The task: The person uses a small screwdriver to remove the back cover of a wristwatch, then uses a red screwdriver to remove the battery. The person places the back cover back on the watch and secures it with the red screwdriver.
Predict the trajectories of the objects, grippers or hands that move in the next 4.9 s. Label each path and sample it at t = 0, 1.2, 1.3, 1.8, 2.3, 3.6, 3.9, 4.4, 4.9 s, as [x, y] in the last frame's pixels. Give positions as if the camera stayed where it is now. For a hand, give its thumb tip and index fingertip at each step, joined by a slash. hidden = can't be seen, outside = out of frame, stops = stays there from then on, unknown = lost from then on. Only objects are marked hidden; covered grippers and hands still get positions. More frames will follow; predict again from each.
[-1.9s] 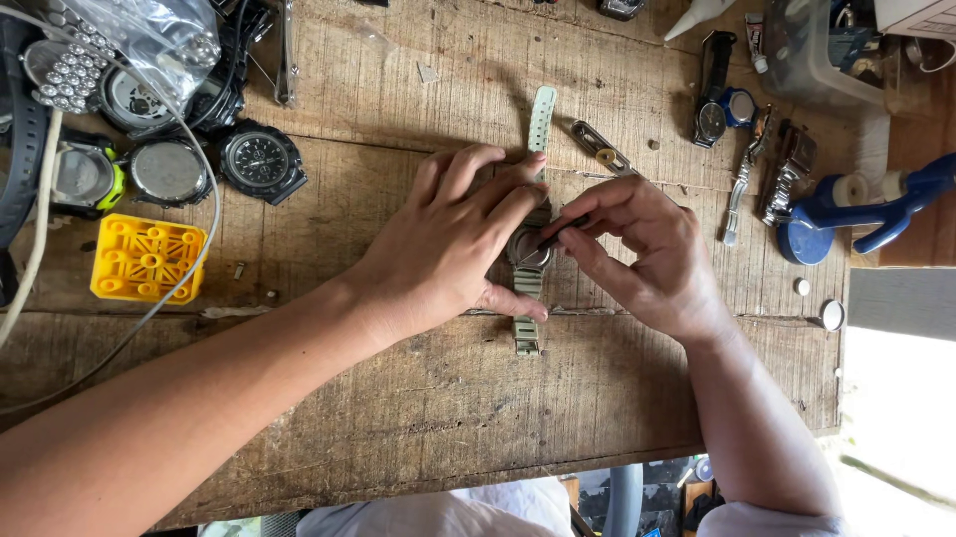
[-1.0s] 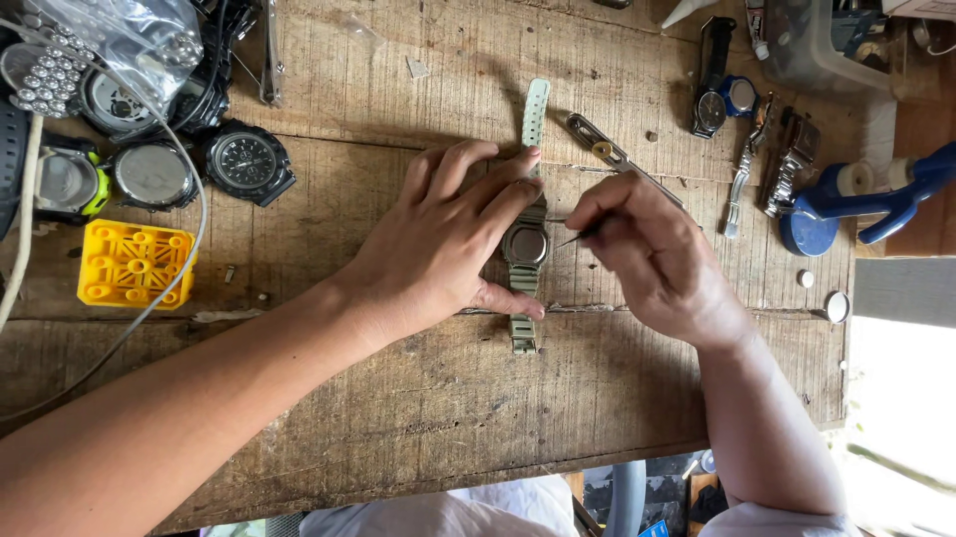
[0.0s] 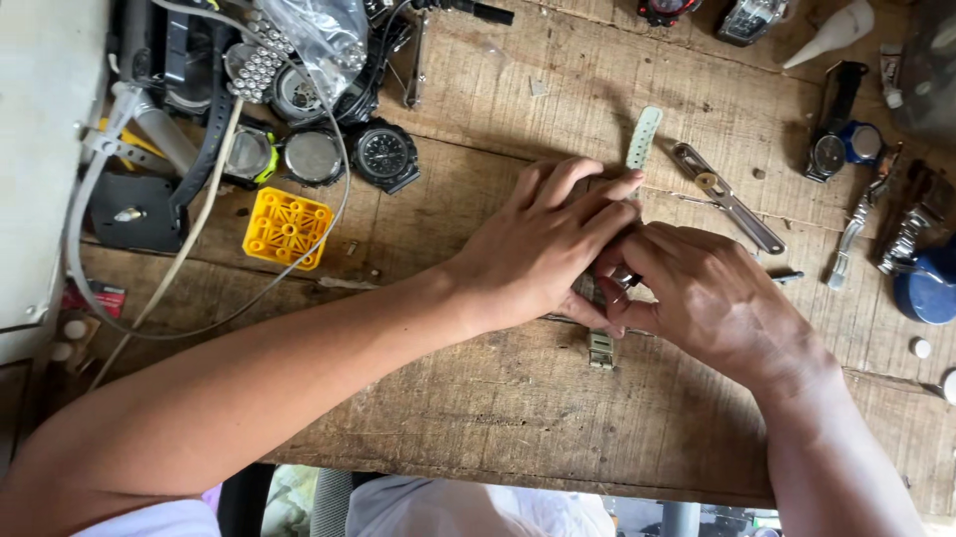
right hand: [598, 311]/[623, 260] [653, 272]/[670, 253] [669, 263]/[679, 234] [681, 247]/[685, 230] [702, 268]/[701, 265] [637, 271]/[652, 242] [671, 244]/[678, 232] [677, 241]/[675, 229] [638, 297]/[643, 284]

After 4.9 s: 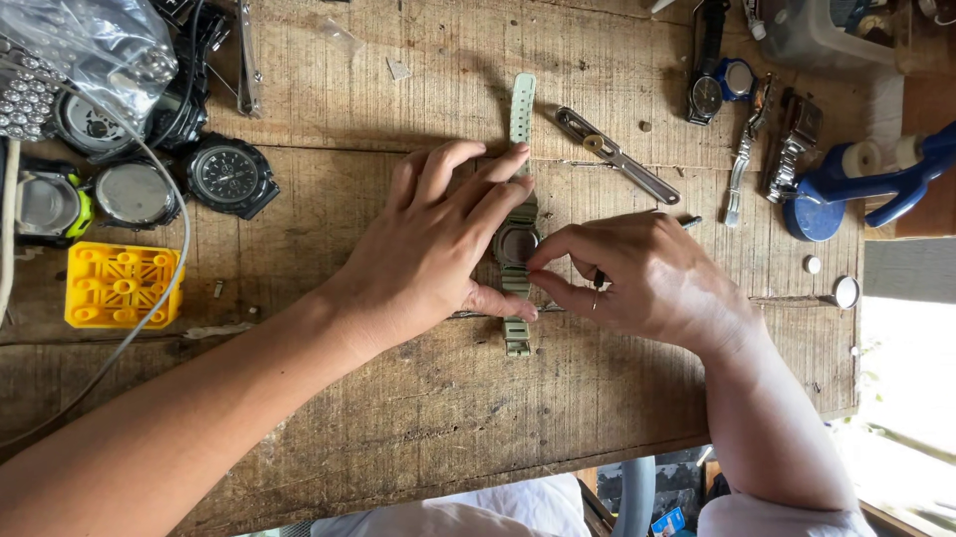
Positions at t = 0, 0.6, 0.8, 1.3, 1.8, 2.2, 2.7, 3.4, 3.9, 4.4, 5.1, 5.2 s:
right hand: [537, 278]/[539, 265] [541, 262]/[546, 260] [563, 239]/[564, 219] [568, 213]/[564, 204] [514, 232]/[527, 220] [509, 222]/[534, 215] [513, 226]/[543, 219] [547, 211]/[557, 207] [560, 209]/[566, 200] [575, 206]/[583, 204] [574, 214]/[569, 202] [572, 223]/[571, 212]

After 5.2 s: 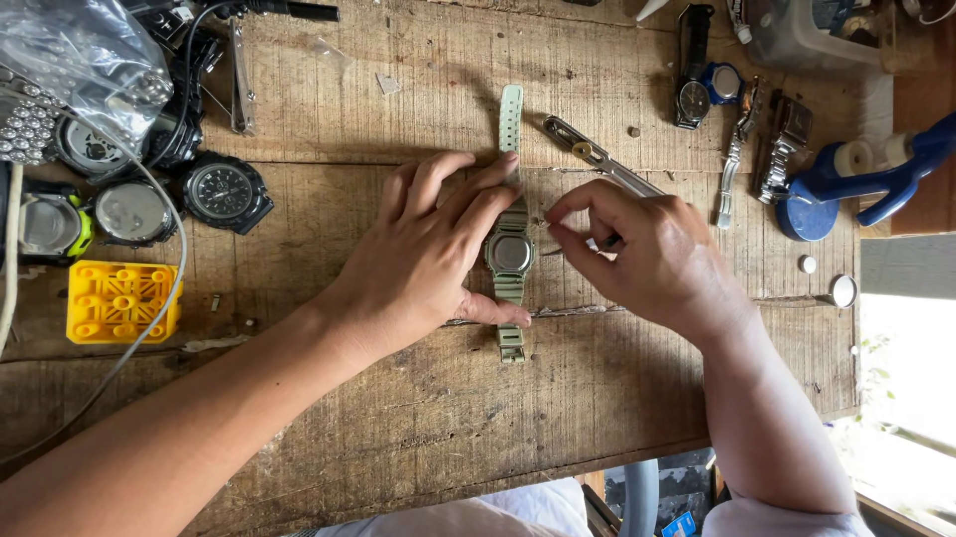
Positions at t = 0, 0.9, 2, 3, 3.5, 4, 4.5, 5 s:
silver watch back cover: [509, 254] [606, 179] [593, 191] stops
small black screwdriver: hidden hidden [591, 211] [565, 240] [569, 234] [568, 234] [559, 236] [566, 230]
right hand: [559, 229]/[558, 218] [601, 192]/[633, 193] [590, 225]/[571, 204] [538, 251]/[548, 239] [542, 242]/[553, 234] [540, 242]/[552, 234] [532, 244]/[546, 235] [526, 241]/[545, 236]

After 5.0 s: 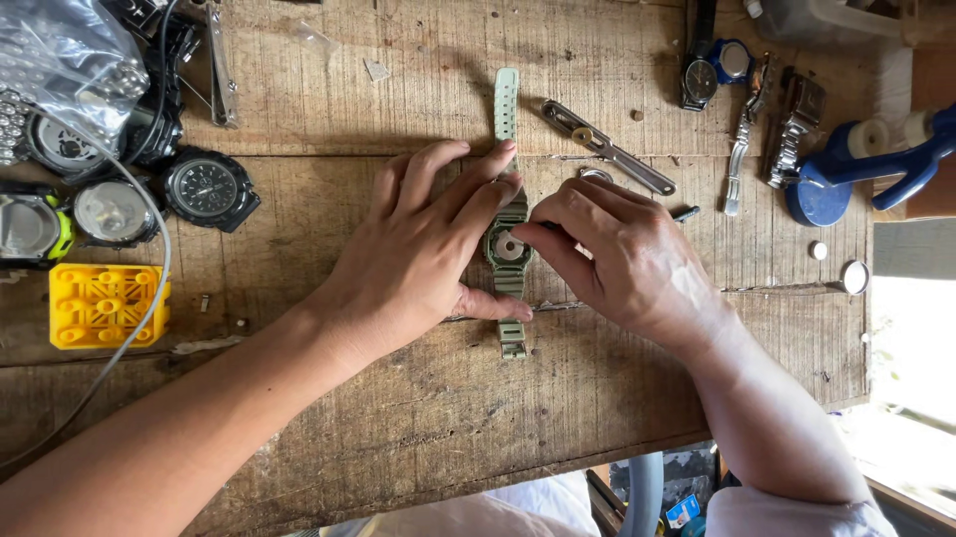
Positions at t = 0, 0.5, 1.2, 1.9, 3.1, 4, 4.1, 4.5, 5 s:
small black screwdriver: [565, 221] [571, 213] [561, 214] [566, 216] [632, 268] stops
right hand: [522, 233]/[542, 227] [544, 219]/[554, 211] [536, 227]/[543, 218] [544, 223]/[554, 220] [680, 260]/[682, 234] [844, 64]/[841, 62] [851, 68]/[848, 63] [802, 49]/[797, 38] outside

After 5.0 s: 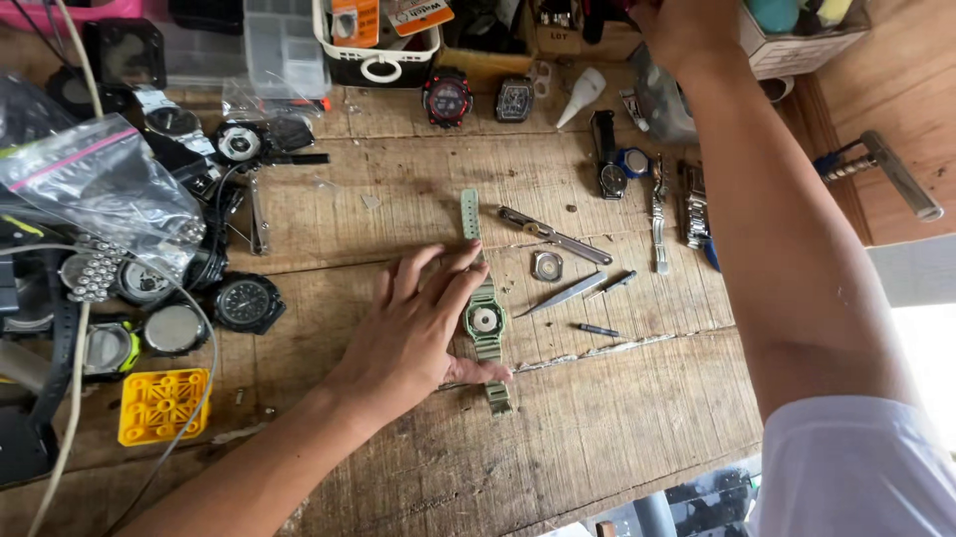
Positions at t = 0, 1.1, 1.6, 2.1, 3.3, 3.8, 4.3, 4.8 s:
red screwdriver: hidden [569, 284] [543, 296] [547, 291] [536, 306] [537, 297] [526, 301] [535, 298]
right hand: [635, 5]/[655, 2] [591, 272]/[586, 274] [556, 298]/[557, 290] [564, 282]/[566, 280] [540, 308]/[546, 299] [551, 291]/[554, 286] [527, 298]/[512, 298] [545, 292]/[549, 285]

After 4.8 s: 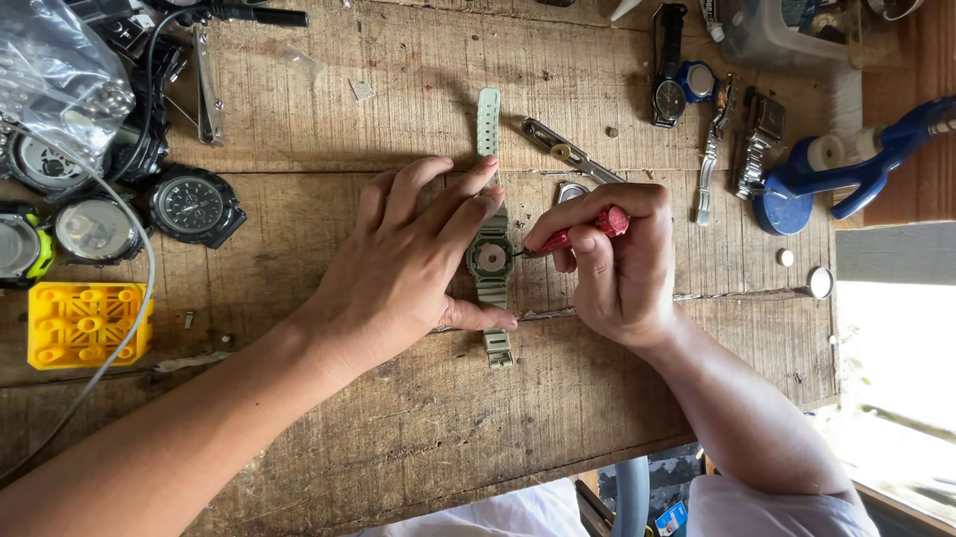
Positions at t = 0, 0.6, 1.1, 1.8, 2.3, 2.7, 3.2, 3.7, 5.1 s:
red screwdriver: [569, 237] [560, 235] [570, 242] [614, 209] [606, 212] [618, 197] [576, 231] [580, 234] [590, 232]
left hand: [510, 331]/[487, 190] [509, 333]/[488, 190] [511, 333]/[487, 194] [518, 279]/[506, 231] [517, 277]/[504, 248] [487, 236]/[492, 210] [462, 212]/[479, 182] [473, 222]/[490, 193] [496, 230]/[499, 208]
right hand: [586, 232]/[588, 221] [570, 230]/[571, 221] [580, 233]/[576, 230] [670, 176]/[646, 178] [656, 183]/[638, 187] [670, 178]/[651, 178] [578, 248]/[600, 251] [579, 249]/[605, 249] [591, 241]/[615, 248]

